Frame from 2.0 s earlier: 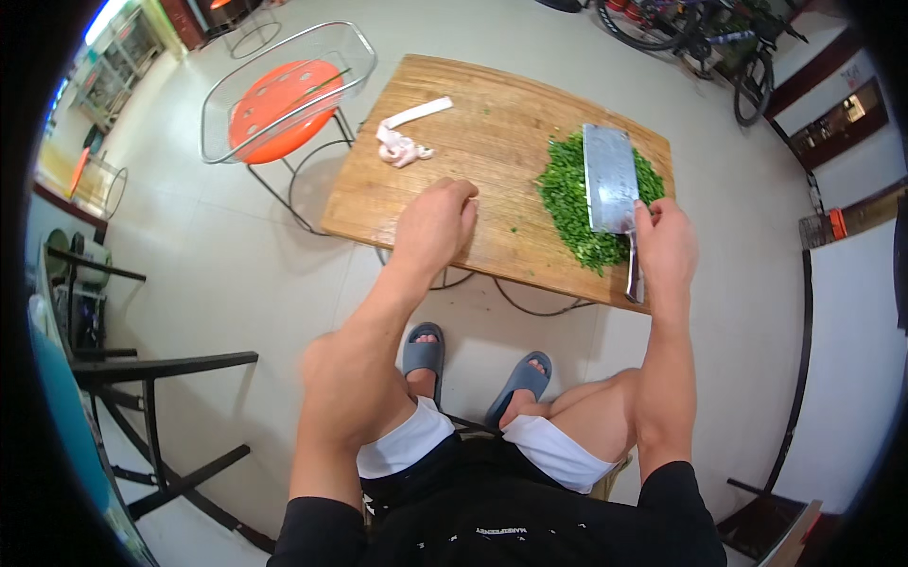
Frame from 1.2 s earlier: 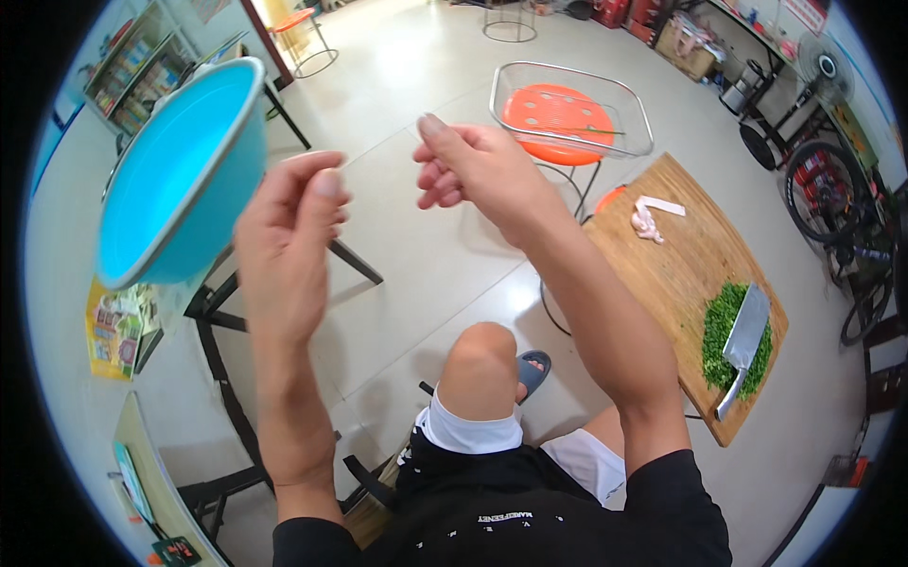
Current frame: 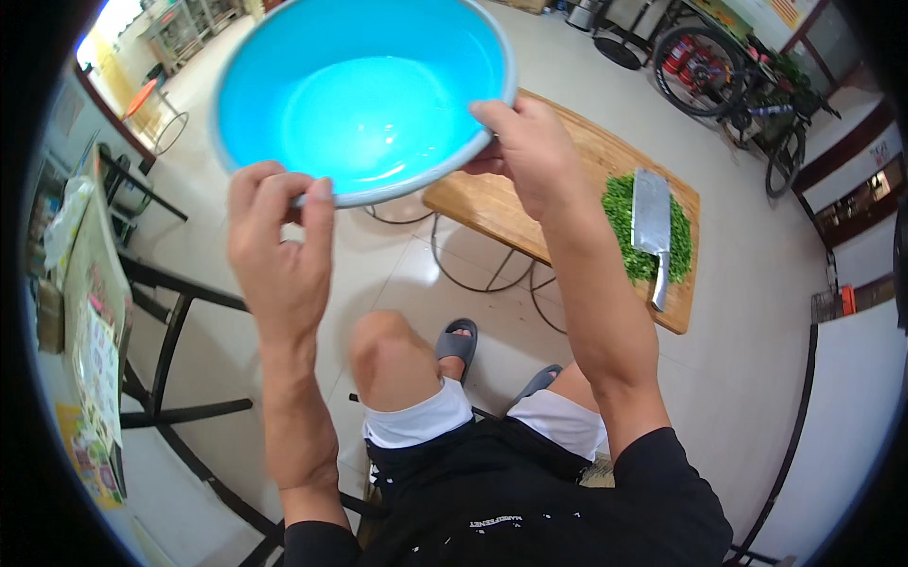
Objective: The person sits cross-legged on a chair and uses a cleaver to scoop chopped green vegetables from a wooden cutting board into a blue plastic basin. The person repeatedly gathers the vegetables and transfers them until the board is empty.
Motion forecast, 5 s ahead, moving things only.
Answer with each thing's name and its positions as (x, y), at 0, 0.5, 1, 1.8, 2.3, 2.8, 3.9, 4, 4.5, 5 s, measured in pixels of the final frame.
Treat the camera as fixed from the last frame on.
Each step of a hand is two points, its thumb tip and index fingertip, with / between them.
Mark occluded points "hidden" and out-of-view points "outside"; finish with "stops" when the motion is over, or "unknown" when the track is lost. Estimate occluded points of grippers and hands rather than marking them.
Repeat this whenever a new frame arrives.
blue plastic basin: (365, 96) (549, 121) (552, 129) stops
steel cleaver: (653, 224) (653, 224) (653, 224) (639, 224) (652, 213) (674, 227) (684, 272) (682, 270) (674, 265) (679, 258)
chopped green vegetables: (634, 230) (634, 230) (634, 230) (634, 230) (634, 230) (634, 230) (651, 225) (650, 224) (647, 222) (655, 223)
left hand: (320, 186)/(310, 190) (514, 155)/(507, 156) (521, 153)/(511, 153) (621, 204)/(620, 202) (658, 292)/(663, 234) (646, 229)/(621, 188) (653, 253)/(648, 208) (660, 260)/(659, 216) (668, 272)/(673, 233) (653, 235)/(647, 200)
right hand: (477, 105)/(459, 123) (597, 162)/(585, 166) (640, 196)/(641, 204) (650, 272)/(651, 271) (656, 262)/(662, 258) (680, 271)/(679, 269) (680, 305)/(680, 304) (676, 301)/(676, 301) (665, 289)/(662, 288) (671, 282)/(668, 282)

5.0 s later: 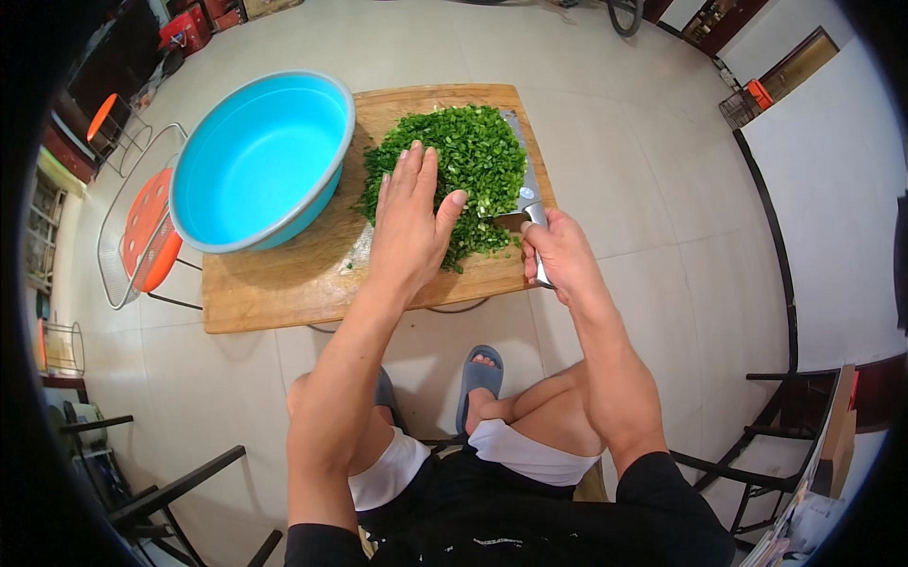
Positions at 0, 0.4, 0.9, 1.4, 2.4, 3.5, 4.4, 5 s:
steel cleaver: (525, 184) (510, 171) (474, 139) (334, 107) (290, 126) (571, 240) (479, 251) (495, 233)
chopped green vegetables: (454, 173) (448, 174) (431, 171) (314, 103) (250, 191) (250, 191) (422, 191) (425, 187)
left hand: (454, 194)/(427, 151) (412, 210)/(384, 175) (401, 224)/(369, 192) (385, 242)/(367, 198) (337, 202)/(346, 190) (379, 201)/(386, 192) (368, 219)/(368, 191) (365, 221)/(367, 191)
right hand: (525, 226)/(524, 225) (517, 219)/(520, 222) (496, 191)/(501, 195) (367, 144)/(375, 146) (338, 150)/(341, 158) (583, 298)/(580, 297) (473, 297)/(472, 307) (504, 284)/(497, 285)

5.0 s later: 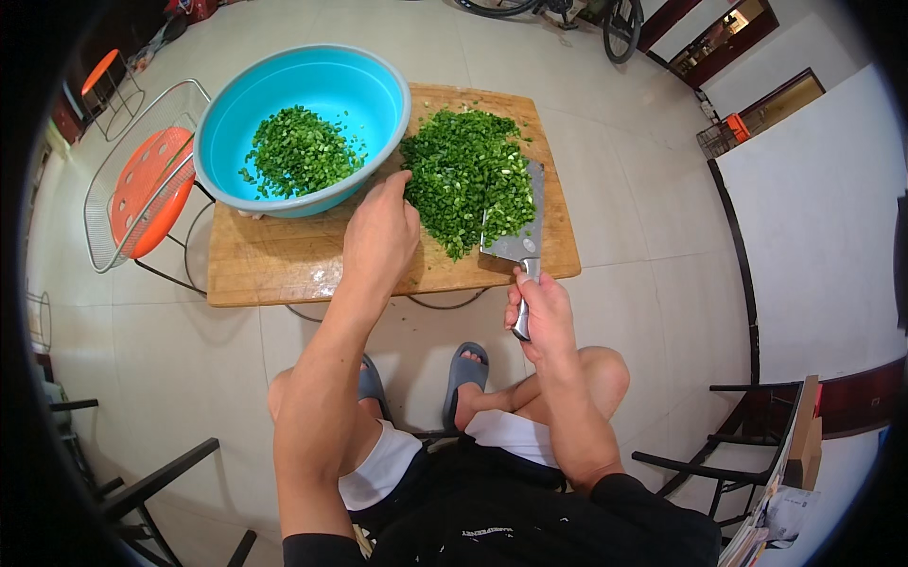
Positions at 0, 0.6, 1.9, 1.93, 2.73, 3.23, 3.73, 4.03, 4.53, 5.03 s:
steel cleaver: (516, 227) (528, 202) (342, 84) (341, 82) (510, 118) (567, 184) (568, 179) (548, 149) (513, 149) (515, 163)
left hand: (402, 202)/(403, 175) (399, 207)/(398, 179) (399, 212)/(395, 201) (399, 212)/(395, 201) (398, 214)/(397, 193) (400, 214)/(396, 189) (395, 215)/(393, 190) (395, 216)/(393, 190) (436, 208)/(415, 167) (490, 185)/(460, 136)
right hand: (523, 272)/(514, 275) (542, 254)/(534, 253) (394, 131)/(406, 129) (393, 131)/(406, 128) (545, 176)/(545, 178) (587, 225)/(587, 232) (587, 216)/(589, 224) (571, 183)/(574, 193) (531, 180)/(539, 186) (531, 195)/(540, 204)

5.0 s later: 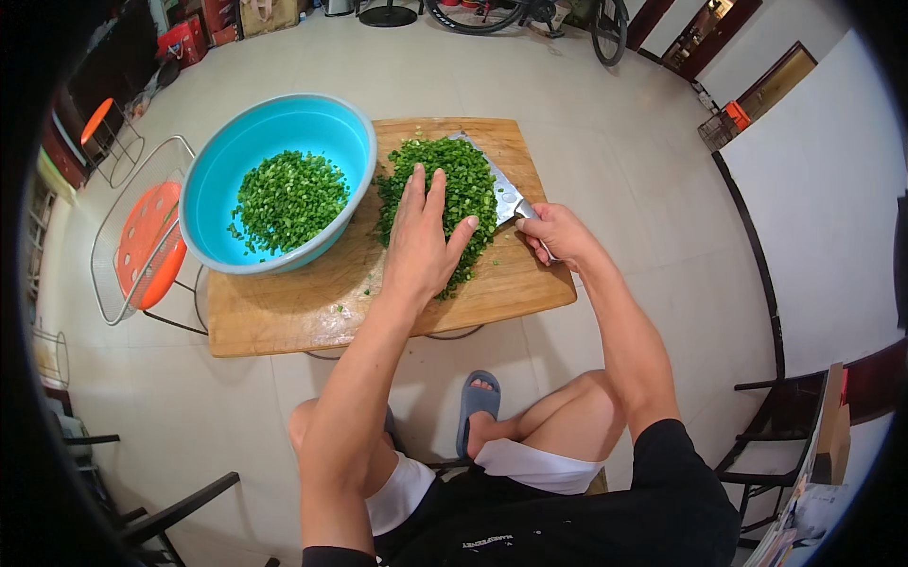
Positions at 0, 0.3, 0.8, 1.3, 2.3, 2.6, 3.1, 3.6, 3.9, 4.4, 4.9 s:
steel cleaver: (499, 191) (505, 195) (510, 180) (403, 143) (283, 139) (291, 145) (324, 147) (350, 131) (331, 146) (340, 135) (319, 118)
chopped green vegetables: (443, 198) (446, 189) (476, 175) (329, 129) (311, 296) stops
left hand: (470, 220)/(436, 172) (498, 214)/(468, 166) (499, 193)/(468, 143) (387, 146)/(344, 107) (369, 190)/(323, 124) (365, 179)/(310, 121) (330, 165)/(276, 121) (310, 171)/(289, 120) (311, 176)/(311, 108) (280, 189)/(279, 132) (321, 185)/(321, 121)
right hand: (519, 223)/(529, 232) (521, 229)/(531, 240) (522, 215)/(532, 228) (425, 176)/(443, 189) (358, 162)/(372, 168) (372, 169)/(385, 173) (406, 163)/(423, 167) (431, 146)/(443, 144) (420, 160)/(434, 156) (435, 151)/(449, 150) (397, 138)/(414, 143)

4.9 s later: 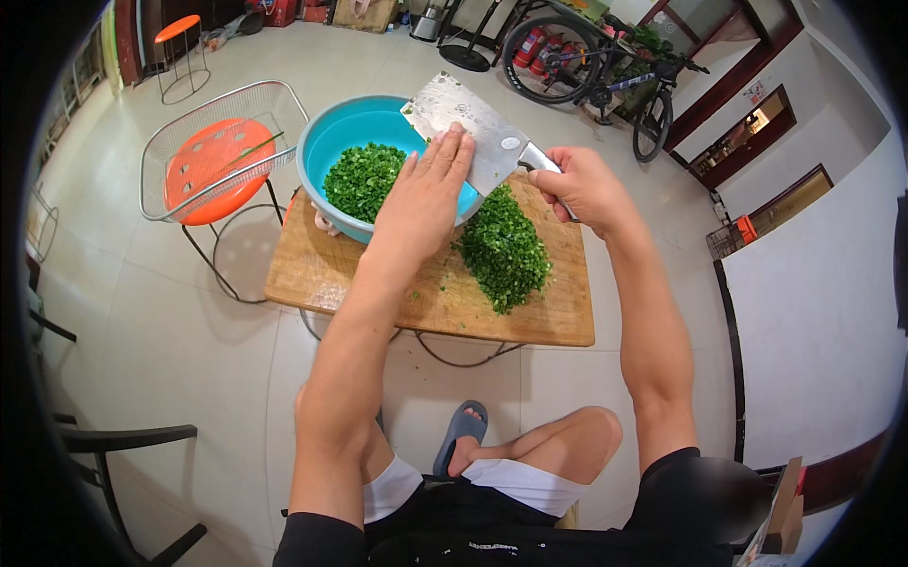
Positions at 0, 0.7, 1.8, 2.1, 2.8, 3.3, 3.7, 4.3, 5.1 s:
steel cleaver: (472, 136) (496, 149) (484, 143) (477, 152) (442, 166) (498, 174) (510, 152) (581, 223) (588, 297)
left hand: (444, 188)/(468, 138) (411, 166)/(424, 122) (409, 165)/(405, 165) (418, 151)/(415, 132) (515, 210)/(495, 140) (455, 163)/(418, 120) (398, 160)/(399, 134) (441, 162)/(409, 136) (486, 260)/(468, 239)
right hand: (528, 176)/(537, 185) (560, 189)/(564, 196) (542, 193)/(543, 184) (542, 195)/(546, 182) (531, 211)/(536, 212) (571, 217)/(580, 213) (555, 224)/(564, 223) (594, 274)/(583, 278) (593, 335)/(582, 339)

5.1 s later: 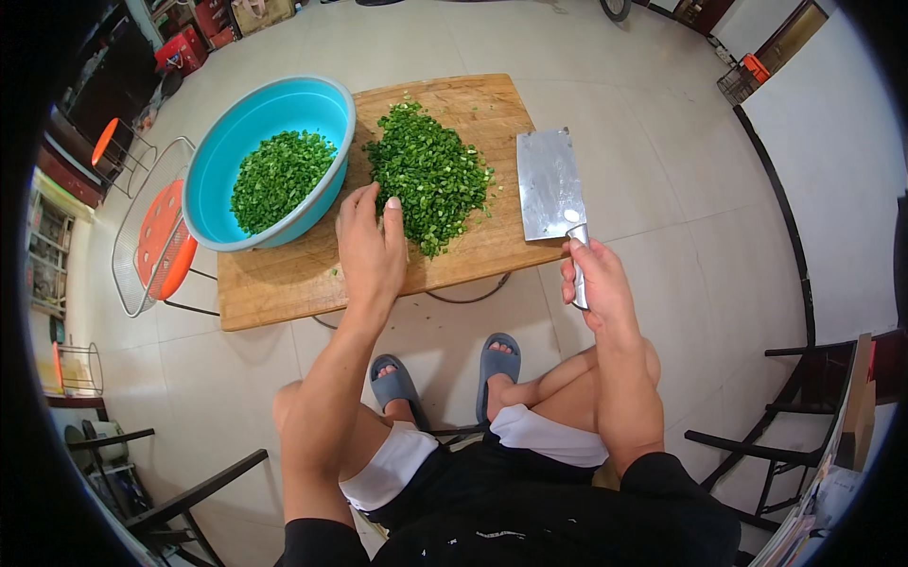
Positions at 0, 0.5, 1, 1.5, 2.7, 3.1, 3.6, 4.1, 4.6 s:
steel cleaver: (553, 194) (492, 222) (474, 225) (458, 235) (462, 164) (347, 117) (288, 119) (274, 120) (263, 144)
chopped green vegetables: (427, 174) (422, 168) (421, 167) (418, 168) (383, 138) (217, 134) (151, 256) stops
left hand: (394, 204)/(374, 186) (455, 215)/(402, 188) (492, 219)/(442, 182) (496, 209)/(446, 168) (404, 221)/(393, 189) (391, 223)/(400, 197) (386, 205)/(394, 189) (311, 158)/(286, 121) (345, 166)/(293, 103)
right hand: (574, 241)/(565, 249) (502, 275)/(498, 286) (473, 280)/(468, 294) (483, 280)/(474, 289) (508, 207)/(493, 225) (391, 136)/(392, 158) (346, 139)/(356, 150) (341, 121)/(343, 128) (361, 140)/(352, 151)

